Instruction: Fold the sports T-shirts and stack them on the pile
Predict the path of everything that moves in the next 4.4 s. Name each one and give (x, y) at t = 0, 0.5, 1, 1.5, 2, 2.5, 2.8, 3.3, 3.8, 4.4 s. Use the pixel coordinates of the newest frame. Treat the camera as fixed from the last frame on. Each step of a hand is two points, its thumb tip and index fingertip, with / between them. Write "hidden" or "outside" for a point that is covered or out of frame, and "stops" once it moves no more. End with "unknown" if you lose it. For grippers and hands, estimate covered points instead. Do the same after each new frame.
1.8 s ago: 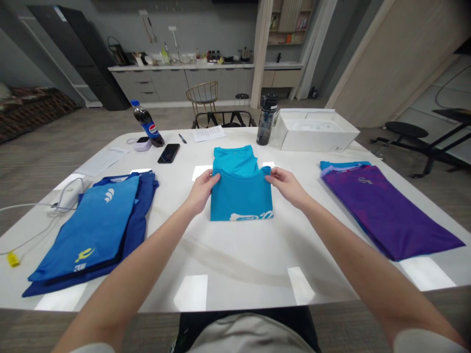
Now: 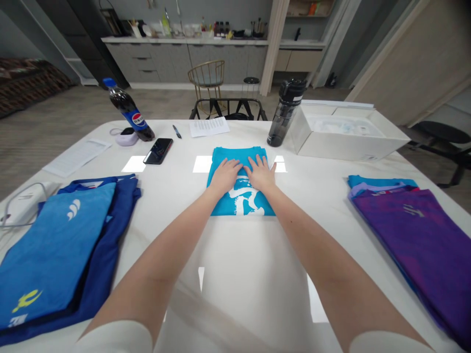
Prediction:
turquoise T-shirt with white print: (241, 181) (239, 180) (239, 180) (240, 186) (241, 203) (242, 229) (244, 243) (244, 257) (247, 249) outside
left hand: (240, 171)/(242, 164) (241, 183)/(239, 172) (241, 212)/(239, 192) (209, 212)/(203, 212) (207, 241)/(199, 247) (208, 231)/(199, 235) (209, 250)/(197, 256) (216, 212)/(208, 209) (228, 200)/(228, 196) outside
right hand: (246, 165)/(249, 157) (246, 193)/(250, 180) (248, 203)/(253, 186) (271, 213)/(276, 212) (275, 240)/(279, 245) (278, 222)/(281, 225) (274, 237)/(278, 241) (273, 217)/(278, 215) (285, 207)/(285, 205) unknown

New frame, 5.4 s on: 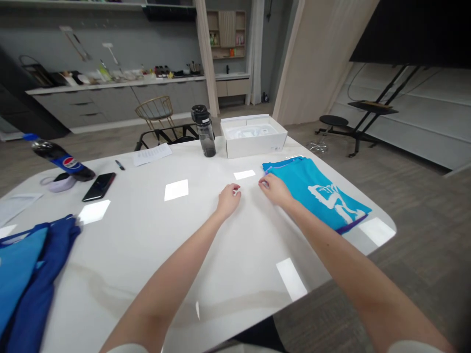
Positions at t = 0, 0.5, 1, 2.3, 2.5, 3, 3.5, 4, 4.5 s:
blue Yantai Marathon T-shirt: (13, 275) (13, 275) outside (203, 248) (204, 246) (205, 246) (207, 243) (207, 244) (208, 215)
left hand: (238, 192)/(240, 189) (62, 235)/(64, 226) outside (188, 197)/(186, 187) (159, 199)/(161, 191) (157, 203)/(159, 195) (149, 205)/(156, 202) (148, 207)/(155, 204) (131, 209)/(138, 206)
right hand: (260, 184)/(258, 184) (157, 221)/(159, 218) (136, 224)/(142, 220) (189, 218)/(193, 218) (188, 221)/(191, 214) (165, 207)/(175, 202) (164, 205)/(171, 206) (165, 205)/(171, 206) (221, 177)/(226, 182)

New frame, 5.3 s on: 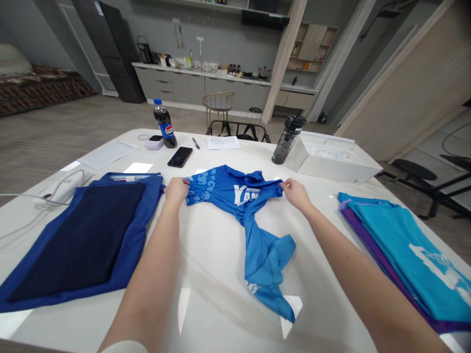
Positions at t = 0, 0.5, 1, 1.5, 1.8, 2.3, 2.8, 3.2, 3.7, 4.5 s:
blue Yantai Marathon T-shirt: (252, 216) (258, 207) (257, 207) (258, 204) (257, 202) (260, 205) (264, 211) (270, 223) (268, 240) (270, 272)
left hand: (186, 186)/(190, 184) (193, 180)/(193, 174) (231, 174)/(237, 170) (239, 170)/(238, 160) (244, 183)/(243, 176) (273, 245)/(273, 236) (291, 282)/(287, 258) (273, 258)/(269, 264) (253, 318)/(260, 293) (207, 351)/(220, 352)
right hand: (282, 184)/(283, 188) (301, 188)/(302, 186) (274, 185)/(275, 185) (272, 182)/(275, 175) (280, 188)/(277, 182) (279, 234)/(271, 231) (307, 256)/(288, 243) (314, 265)/(312, 267) (313, 298)/(310, 290) (337, 335)/(325, 300)

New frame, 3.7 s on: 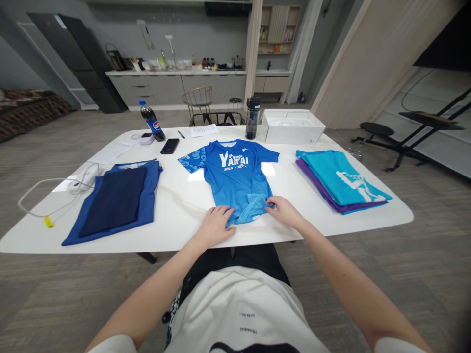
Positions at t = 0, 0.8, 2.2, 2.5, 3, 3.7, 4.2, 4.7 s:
blue Yantai Marathon T-shirt: (237, 180) (238, 196) (240, 204) (241, 205) (240, 197) (236, 187) stops
left hand: (232, 224)/(235, 212) (204, 236)/(212, 237) (213, 168)/(207, 161) (204, 159)/(198, 155) (204, 151)/(201, 153) (201, 151)/(198, 146) (212, 150)/(209, 147) (233, 151)/(232, 147)
right hand: (268, 208)/(267, 205) (282, 222)/(276, 209) (261, 163)/(261, 161) (265, 154)/(266, 153) (266, 149)/(269, 152) (266, 148)/(271, 145) (265, 146)/(268, 144) (270, 149)/(273, 148)

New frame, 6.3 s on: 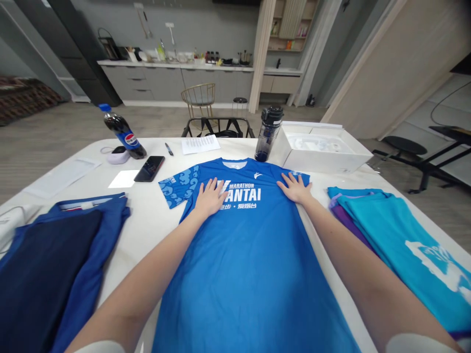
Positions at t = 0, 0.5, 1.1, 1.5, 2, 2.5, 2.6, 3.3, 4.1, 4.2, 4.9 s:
blue Yantai Marathon T-shirt: (244, 245) (241, 272) (241, 272) (241, 272) (241, 272) (241, 272) (241, 272) (241, 272) (255, 248) (255, 244) (248, 243)
left hand: (228, 192)/(225, 181) (236, 248)/(239, 226) (225, 332)/(236, 299) outside/(222, 312) (230, 268)/(229, 238) (230, 228)/(225, 208) (234, 216)/(231, 199) (236, 190)/(231, 179) (257, 166)/(257, 163) (255, 166)/(257, 163) (245, 155)/(247, 155)
right hand: (277, 181)/(281, 174) (255, 235)/(255, 217) (276, 306)/(268, 273) (298, 351)/(286, 309) (259, 266)/(256, 239) (249, 224)/(252, 207) (244, 214)/(245, 200) (239, 191)/(242, 180) (310, 184)/(309, 186) (311, 184)/(311, 187) (249, 170)/(253, 177)

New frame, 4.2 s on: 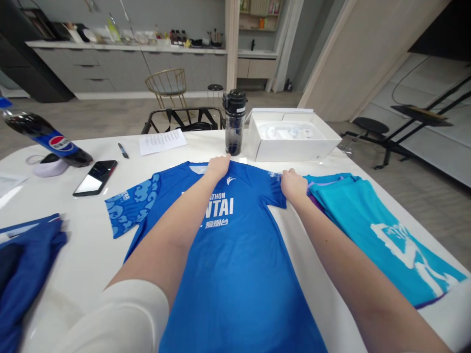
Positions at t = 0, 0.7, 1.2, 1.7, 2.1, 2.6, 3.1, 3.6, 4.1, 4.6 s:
blue Yantai Marathon T-shirt: (227, 250) (203, 263) (195, 260) (195, 259) (187, 259) (192, 273) (191, 300) (194, 307) (174, 346) (175, 325)
left hand: (225, 162)/(228, 158) (209, 151)/(212, 151) (181, 206)/(177, 203) (181, 210)/(174, 211) (160, 193)/(157, 186) (191, 216)/(190, 198) (213, 252)/(222, 244) (224, 254)/(228, 249) (212, 310)/(225, 297) outside
right hand: (283, 175)/(284, 178) (197, 174)/(207, 181) (207, 166)/(206, 162) (213, 160)/(214, 158) (216, 157)/(217, 155) (204, 202)/(203, 190) (239, 281)/(240, 270) outside outside outside

